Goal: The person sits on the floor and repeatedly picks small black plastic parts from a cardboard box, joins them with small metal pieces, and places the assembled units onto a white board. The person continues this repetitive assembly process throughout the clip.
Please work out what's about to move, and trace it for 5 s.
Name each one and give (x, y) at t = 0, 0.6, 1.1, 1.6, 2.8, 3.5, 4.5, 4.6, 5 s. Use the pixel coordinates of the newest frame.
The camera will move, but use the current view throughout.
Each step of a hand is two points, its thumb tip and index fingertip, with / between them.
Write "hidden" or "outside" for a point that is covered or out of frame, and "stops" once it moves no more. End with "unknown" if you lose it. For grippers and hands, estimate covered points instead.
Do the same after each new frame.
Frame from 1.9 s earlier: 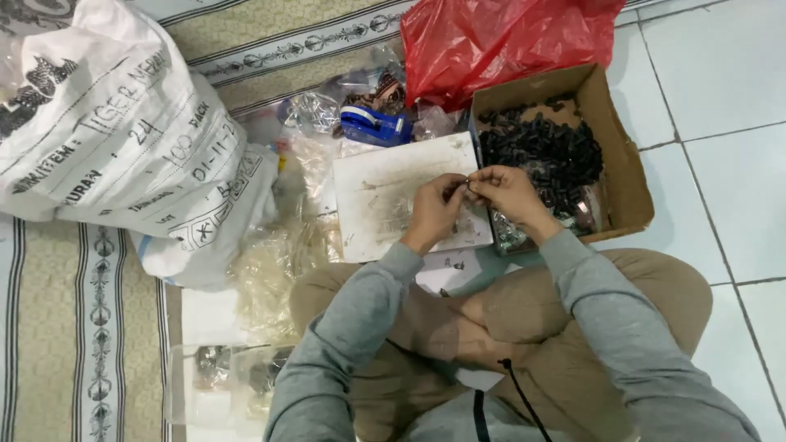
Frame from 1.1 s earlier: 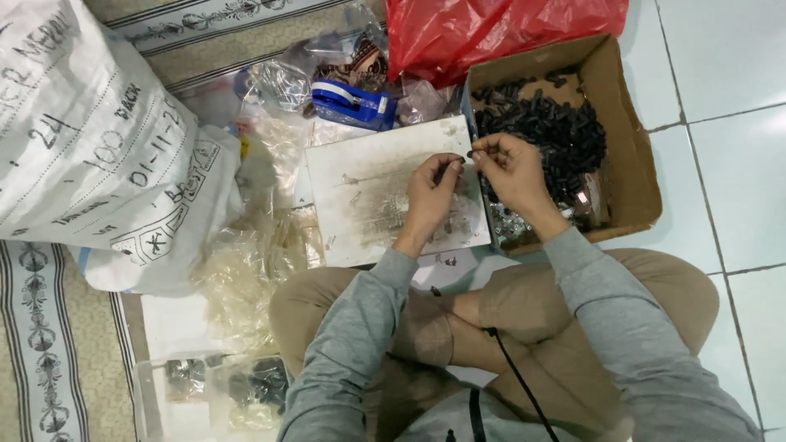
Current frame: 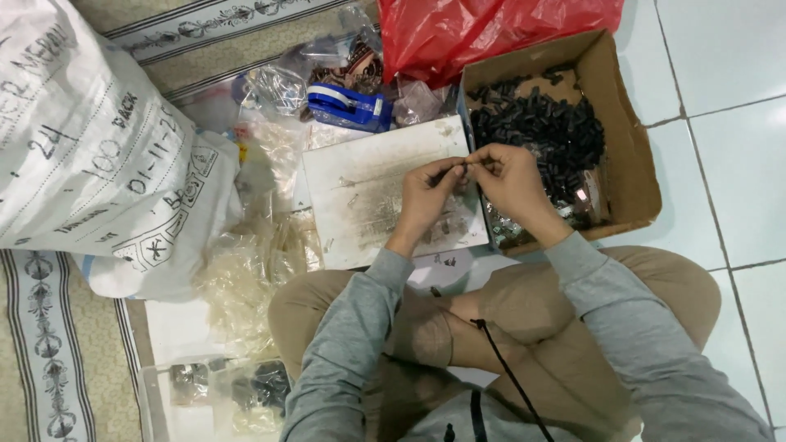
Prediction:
small black plastic part: (464, 166) (452, 148) stops
left hand: (463, 169)/(466, 160) (437, 167)/(433, 150) (451, 174)/(441, 149) (481, 181)/(481, 170) (492, 195)/(494, 172) (481, 185)/(483, 179) (463, 172)/(469, 166) (464, 173)/(468, 165) (471, 177)/(476, 167)
right hand: (473, 165)/(465, 160) (457, 146)/(453, 143) (454, 152)/(451, 145) (525, 111)/(520, 92) (537, 149)/(534, 139) (494, 178)/(490, 182) (482, 163)/(477, 168) (483, 164)/(479, 166) (484, 169)/(481, 174)

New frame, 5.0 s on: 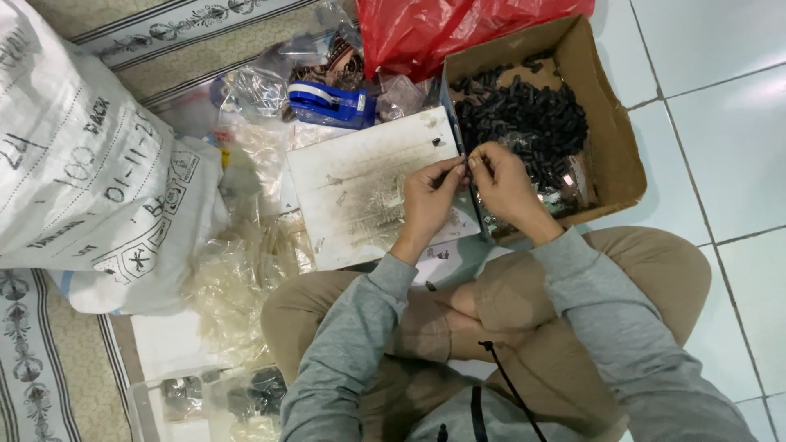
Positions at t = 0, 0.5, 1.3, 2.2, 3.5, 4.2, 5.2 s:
small black plastic part: (465, 161) (463, 161) (423, 142) stops
left hand: (461, 166)/(465, 156) (460, 168)/(464, 158) (418, 168)/(408, 145) (430, 163)/(415, 140) (573, 128)/(563, 114) (537, 131)/(539, 126) (440, 180)/(440, 171)
right hand: (474, 158)/(471, 163) (472, 162)/(466, 166) (422, 141)/(425, 137) (426, 144)/(426, 132) (564, 112)/(557, 131) (542, 129)/(540, 139) (490, 166)/(488, 154)

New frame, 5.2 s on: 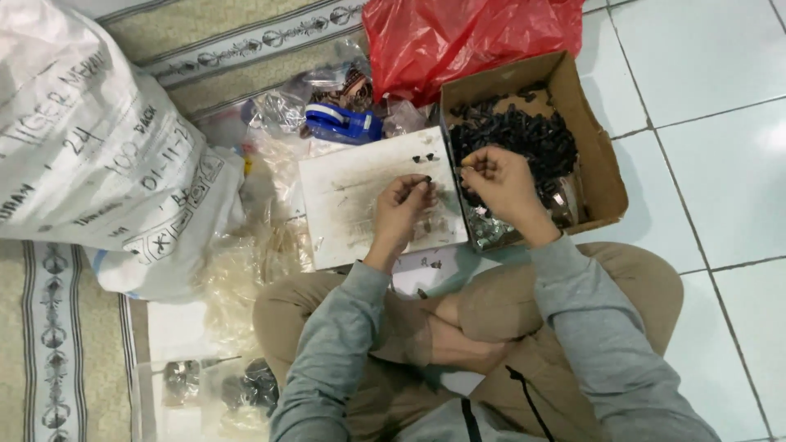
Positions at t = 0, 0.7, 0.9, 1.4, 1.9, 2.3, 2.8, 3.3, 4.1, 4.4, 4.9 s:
small black plastic part: (427, 179) (434, 170) (434, 174) (435, 177) (409, 159) (400, 162) (401, 160) stops
left hand: (423, 185)/(425, 178) (426, 173)/(428, 167) (427, 173)/(428, 165) (428, 177)/(430, 168) (390, 182)/(383, 164) (398, 182)/(389, 162) (399, 179)/(391, 158) (397, 167)/(395, 169) (505, 203)/(506, 196) (522, 165)/(526, 160) (526, 151)/(529, 150)
right hand: (466, 172)/(466, 162) (442, 169)/(439, 163) (440, 173)/(434, 170) (441, 174)/(435, 170) (412, 157)/(408, 154) (402, 161)/(404, 157) (405, 164)/(403, 156) (406, 151)/(405, 141) (541, 165)/(547, 158) (543, 155)/(539, 166) (554, 146)/(550, 159)

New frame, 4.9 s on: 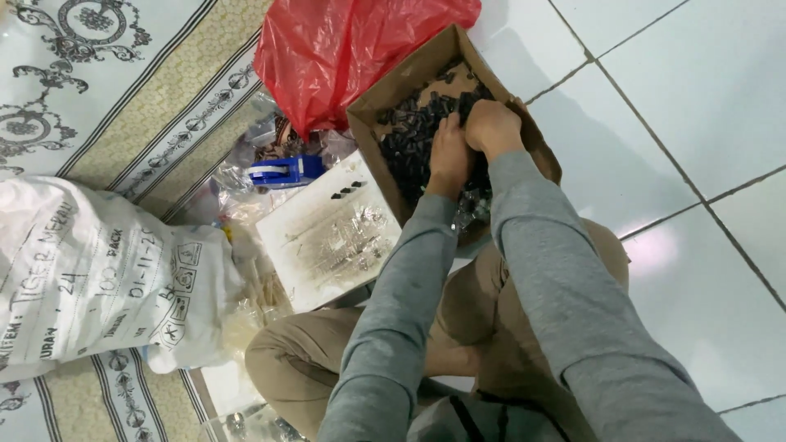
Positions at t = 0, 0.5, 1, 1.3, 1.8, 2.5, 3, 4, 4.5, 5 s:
small black plastic part: hidden hidden hidden hidden hidden (353, 199) (361, 201) (348, 187) (334, 194) (336, 197)
left hand: (461, 136)/(463, 133) (452, 138)/(455, 130) (455, 145)/(455, 135) (453, 141)/(453, 132) (419, 147)/(423, 140) (327, 216)/(329, 204) (328, 216)/(332, 209) (300, 221)/(296, 206) (310, 234)/(305, 218) (317, 229)/(310, 213)
right hand: (481, 124)/(481, 139) (475, 123)/(478, 135) (449, 134)/(467, 142) (450, 135)/(469, 139) (448, 105)/(448, 106) (339, 205)/(336, 203) (338, 204)/(339, 205) (324, 199)/(321, 194) (316, 204)/(312, 200) (324, 204)/(320, 199)

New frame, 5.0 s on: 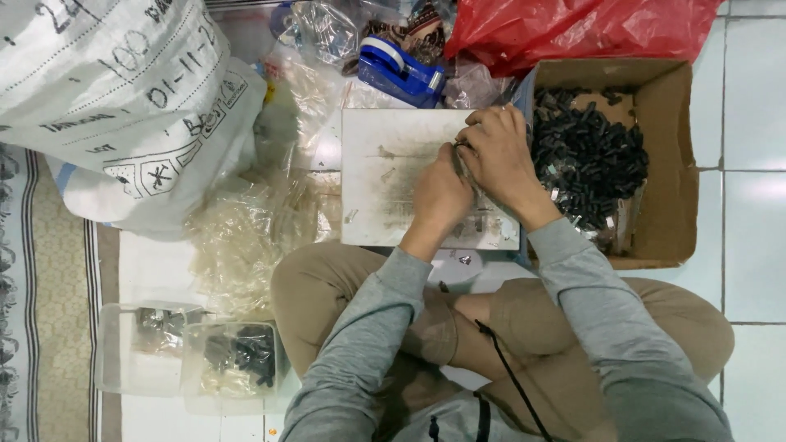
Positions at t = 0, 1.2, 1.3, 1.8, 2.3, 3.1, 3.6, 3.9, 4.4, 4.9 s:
left hand: (462, 174)/(449, 147) (572, 226)/(582, 210) (581, 220)/(590, 205) (580, 157)/(583, 153) (596, 166)/(589, 161) (549, 171)/(552, 160) (541, 166)/(539, 166) (548, 165)/(545, 166) (545, 166)/(544, 164) (555, 164)/(568, 148)
right hand: (460, 146)/(464, 139) (647, 180)/(653, 165) (646, 204)/(659, 212) (628, 175)/(639, 184) (636, 171)/(647, 181) (615, 173)/(627, 186) (594, 164)/(589, 176) (589, 162)/(583, 175) (593, 153)/(584, 165) (599, 171)/(590, 155)

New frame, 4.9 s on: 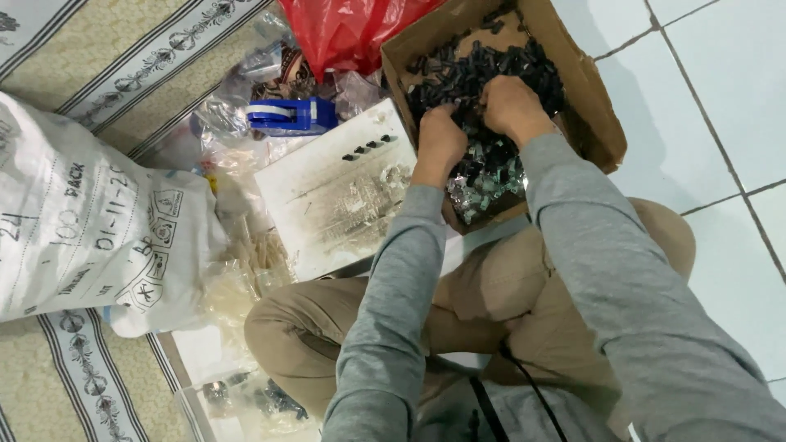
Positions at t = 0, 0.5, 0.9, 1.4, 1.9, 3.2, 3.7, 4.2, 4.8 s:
small black plastic part: hidden hidden hidden hidden hidden (361, 180) (361, 182) (362, 189) (379, 192)
left hand: (448, 131)/(458, 108) (439, 129)/(452, 122) (447, 117)/(456, 104) (446, 122)/(459, 106) (447, 115)/(454, 100) (363, 188)/(360, 172) (358, 189)/(356, 176) (355, 189)/(356, 180) (373, 195)/(374, 186)
right hand: (494, 115)/(485, 102) (488, 134)/(478, 144) (487, 101)/(493, 117) (487, 110)/(472, 113) (481, 117)/(468, 113) (397, 164)/(397, 166) (366, 179)/(365, 178) (372, 185)/(365, 190) (387, 193)/(386, 197)

